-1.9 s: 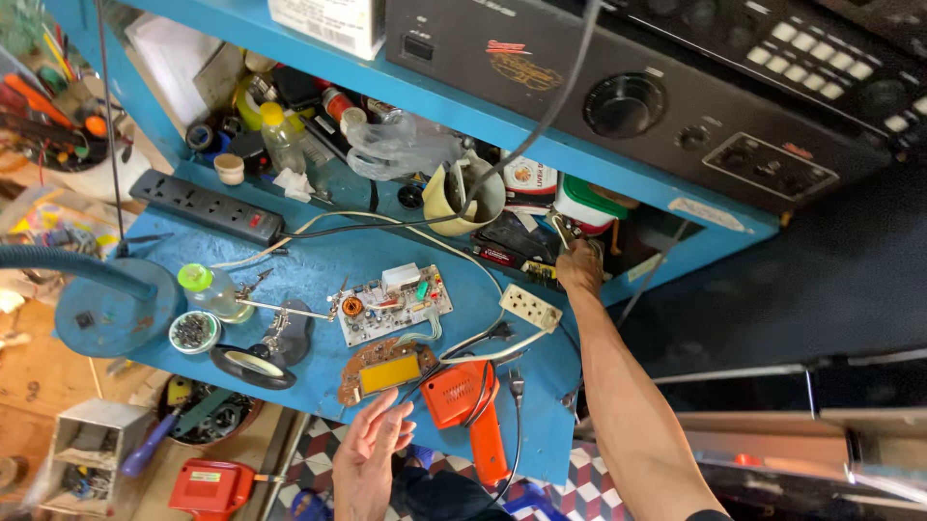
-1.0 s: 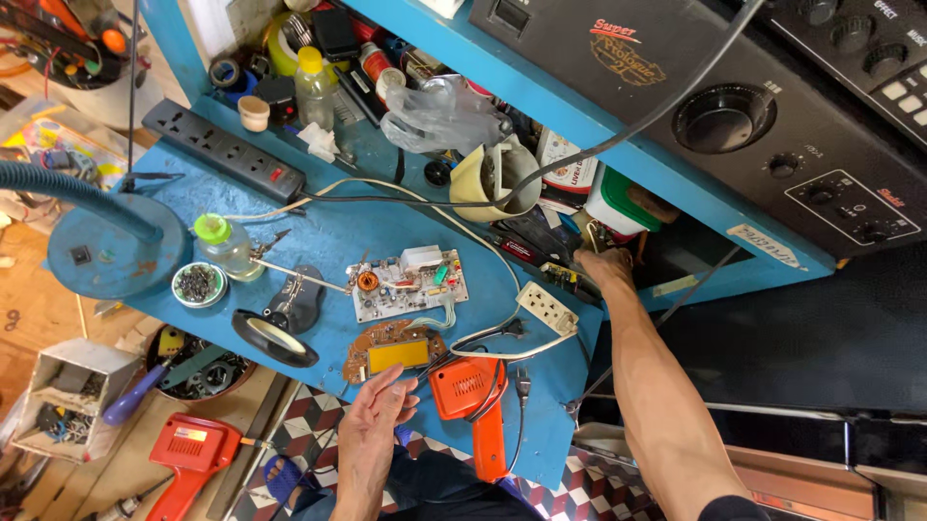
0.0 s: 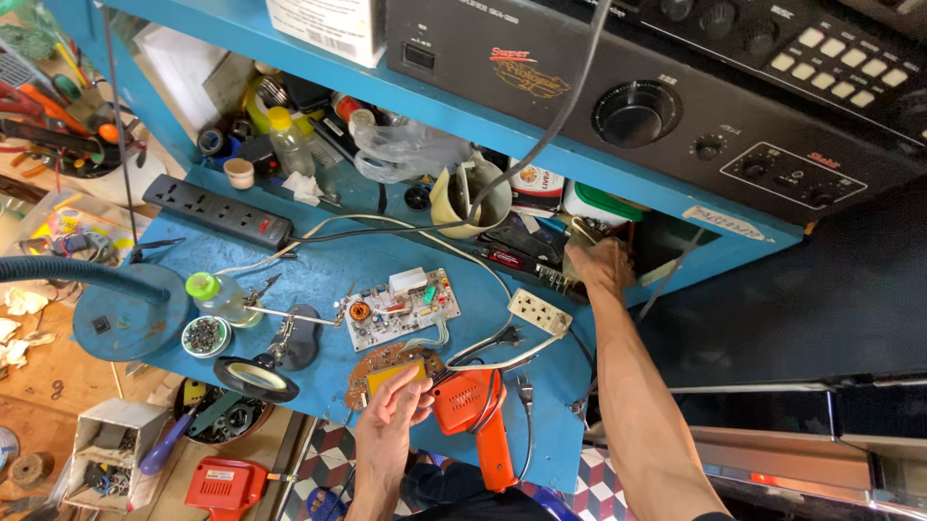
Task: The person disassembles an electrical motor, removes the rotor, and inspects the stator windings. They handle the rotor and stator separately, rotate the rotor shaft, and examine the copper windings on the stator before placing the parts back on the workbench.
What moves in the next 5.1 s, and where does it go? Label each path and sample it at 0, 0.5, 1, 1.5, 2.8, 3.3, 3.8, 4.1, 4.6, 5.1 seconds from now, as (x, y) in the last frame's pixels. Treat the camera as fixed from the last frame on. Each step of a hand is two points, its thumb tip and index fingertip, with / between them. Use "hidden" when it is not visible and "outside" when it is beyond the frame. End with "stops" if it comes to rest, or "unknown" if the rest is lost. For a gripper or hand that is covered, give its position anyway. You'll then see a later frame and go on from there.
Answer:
translucent plastic box with hinged lid: hidden (595, 255) (448, 348) (387, 400) (409, 418) (380, 431) (403, 418) (387, 434) (377, 441) (378, 437)
left hand: (413, 388)/(415, 370) (427, 383)/(433, 366) (388, 353)/(430, 337) (335, 389)/(385, 362) (381, 377)/(417, 369) (347, 397)/(391, 380) (381, 431)/(390, 387) (346, 426)/(387, 392) (328, 405)/(397, 385) (320, 406)/(391, 383)
right hand: (569, 247)/(602, 249) (590, 242)/(619, 248) (432, 383)/(472, 332) (357, 435)/(416, 373) (395, 462)/(412, 384) (372, 481)/(380, 396) (345, 498)/(315, 430) (292, 520)/(270, 462) outside/(373, 498) (380, 494)/(419, 426)

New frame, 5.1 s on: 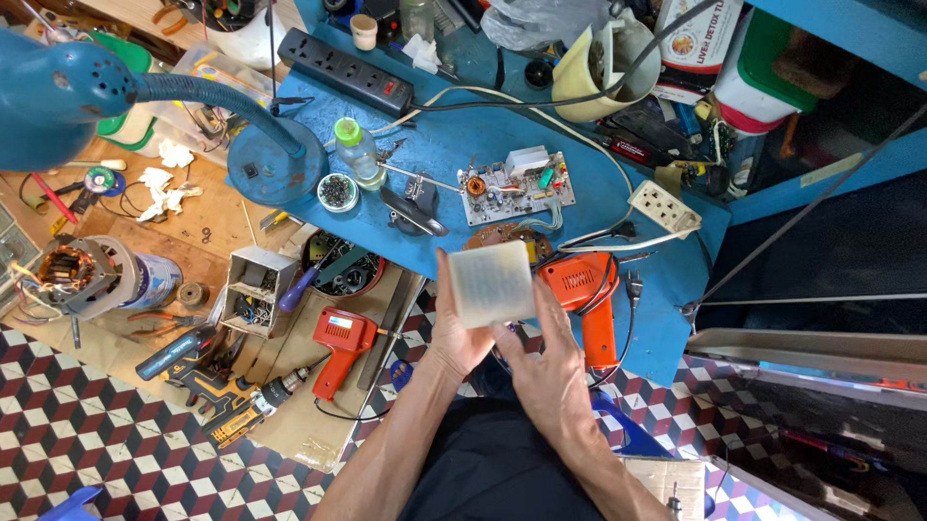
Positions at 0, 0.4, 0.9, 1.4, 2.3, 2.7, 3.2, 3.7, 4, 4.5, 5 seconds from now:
translucent plastic box with hinged lid: (491, 284) (478, 283) (489, 293) (495, 295) (497, 297) (495, 290) (504, 290) (513, 293) (510, 295) (515, 286) (510, 272)
grey round disc: (481, 282) (478, 282) (478, 295) (569, 257) (504, 293) (501, 284) (517, 280) (612, 244) hidden hidden hidden
black round plastic part: hidden hidden hidden (498, 293) hidden hidden (513, 308) (623, 259) (548, 297) (517, 294) hidden
left hand: (436, 250)/(501, 240) (430, 251)/(496, 231) (443, 259)/(503, 242) (451, 257)/(509, 239) (475, 272)/(518, 265) (477, 270)/(523, 273) (485, 266)/(532, 258) (476, 260)/(531, 248) (485, 258)/(538, 250) (490, 260)/(540, 257) (467, 258)/(517, 253)
right hand: (496, 328)/(535, 276) (452, 378)/(462, 323) (479, 322)/(486, 272) (581, 272)/(592, 247) (512, 329)/(507, 275) (519, 317)/(510, 271) (530, 307)/(530, 274) (639, 268)/(636, 249) (572, 303)/(567, 288) (520, 319)/(520, 290) (523, 318)/(532, 277)

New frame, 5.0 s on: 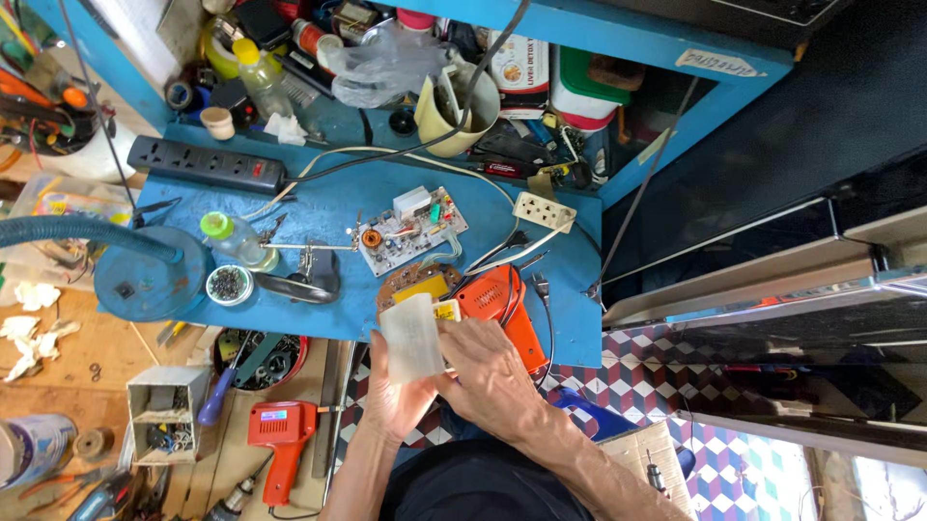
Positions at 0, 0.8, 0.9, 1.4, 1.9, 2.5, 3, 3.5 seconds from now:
translucent plastic box with hinged lid: (417, 336) (463, 285) (461, 270) (478, 268) (462, 279) (344, 324) (311, 328) (310, 302)
small white and metal component: hidden hidden hidden hidden hidden (379, 266) (348, 307) (283, 341)
left hand: (373, 334)/(423, 313) (443, 274)/(453, 264) (442, 260)/(450, 252) (459, 252)/(448, 256) (448, 264)/(430, 269) (323, 337)/(321, 337) (296, 336)/(293, 339) (311, 345)/(293, 326)
right hand: (438, 377)/(435, 336) (506, 260)/(497, 256) (552, 207)/(545, 208) (583, 166)/(593, 161) (575, 152)/(583, 152) (388, 264)/(381, 265) (356, 309)/(355, 307) (291, 345)/(294, 348)

